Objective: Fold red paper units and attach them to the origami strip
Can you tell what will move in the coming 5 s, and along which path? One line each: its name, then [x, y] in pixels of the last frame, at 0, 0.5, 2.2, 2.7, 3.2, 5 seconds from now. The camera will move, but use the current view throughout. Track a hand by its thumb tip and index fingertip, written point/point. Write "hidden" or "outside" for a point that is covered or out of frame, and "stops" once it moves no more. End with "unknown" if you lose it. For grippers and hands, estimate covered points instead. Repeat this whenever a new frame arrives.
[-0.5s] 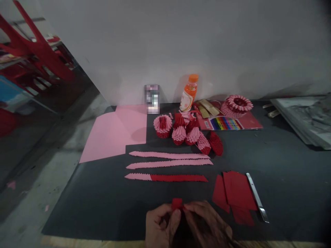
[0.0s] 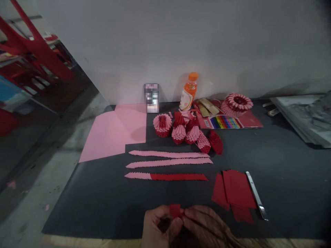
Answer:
red folded paper unit: [176, 210] [178, 216] [178, 211] [177, 214] [180, 209] [182, 212]
right hand: [193, 236]/[181, 223] [184, 212]/[183, 220] [190, 230]/[180, 217] [186, 230]/[179, 213] [187, 210]/[182, 211] unknown

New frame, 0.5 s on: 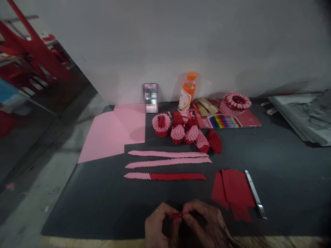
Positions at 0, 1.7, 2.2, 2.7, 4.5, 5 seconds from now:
red folded paper unit: [177, 216] [177, 210] [176, 214] [179, 208] [181, 211] [185, 217]
left hand: [177, 213]/[177, 222] [175, 211]/[181, 211] [171, 206]/[177, 214] [175, 210]/[179, 210] [179, 212]/[183, 213] [180, 221]/[187, 224]
right hand: [183, 211]/[182, 219] [189, 229]/[179, 217] [185, 229]/[177, 212] [186, 209]/[180, 211] unknown

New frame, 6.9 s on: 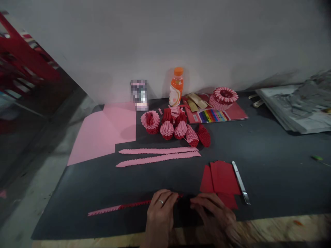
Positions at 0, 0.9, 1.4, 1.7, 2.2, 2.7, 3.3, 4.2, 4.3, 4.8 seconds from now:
red folded paper unit: hidden [183, 195] [182, 197] [183, 199] [183, 202] [185, 202] hidden hidden hidden hidden
pink and red origami strip: [134, 205] [136, 203] [136, 202] [137, 200] [138, 203] [140, 200] [151, 183] [153, 178] stops
red paper piece: hidden hidden hidden hidden hidden hidden [226, 189] [177, 212] [176, 208] [174, 195]
left hand: [168, 197]/[179, 196] [173, 196]/[181, 197] [172, 196]/[182, 196] [173, 196]/[181, 196] [170, 204]/[181, 195] [172, 203]/[184, 193] [174, 199]/[178, 181] [171, 215]/[176, 211] [171, 215]/[175, 210] [168, 200]/[171, 197]
right hand: [196, 201]/[190, 202] [193, 192]/[184, 195] [191, 197]/[182, 197] [188, 195]/[182, 196] [186, 201]/[182, 200] [185, 200]/[182, 200] [227, 188]/[224, 176] unknown

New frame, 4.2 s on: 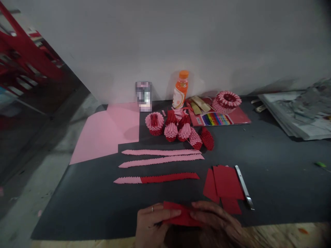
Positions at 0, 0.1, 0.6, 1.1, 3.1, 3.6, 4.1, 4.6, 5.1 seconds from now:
red paper piece: [182, 214] [180, 210] [178, 198] [178, 199] [165, 201] [176, 213] [177, 206] [173, 204] [173, 203]
left hand: [176, 217]/[180, 213] [176, 217]/[179, 213] [172, 202]/[175, 199] [171, 198]/[173, 202] [154, 207]/[160, 222] [171, 224]/[175, 209] [167, 204]/[169, 206] [168, 202]/[167, 203] [169, 200]/[168, 211]

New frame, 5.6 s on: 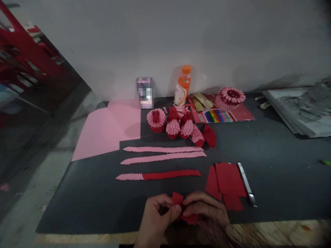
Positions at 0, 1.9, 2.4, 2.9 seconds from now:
red paper piece: [182, 208] [180, 225] [180, 213] [179, 204]
left hand: [184, 205]/[179, 214] [177, 215]/[186, 213] unknown

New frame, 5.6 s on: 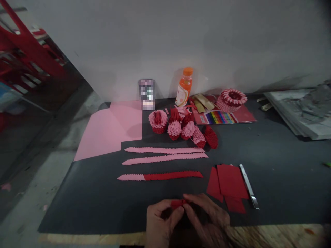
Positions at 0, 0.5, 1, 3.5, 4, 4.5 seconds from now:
red paper piece: [179, 203] [176, 205] [178, 211] hidden hidden [169, 210]
left hand: [184, 206]/[183, 207] [178, 209]/[180, 214] [183, 216]/[181, 212] unknown
right hand: [187, 203]/[184, 203] [197, 234]/[179, 211] [183, 211]/[183, 212] unknown

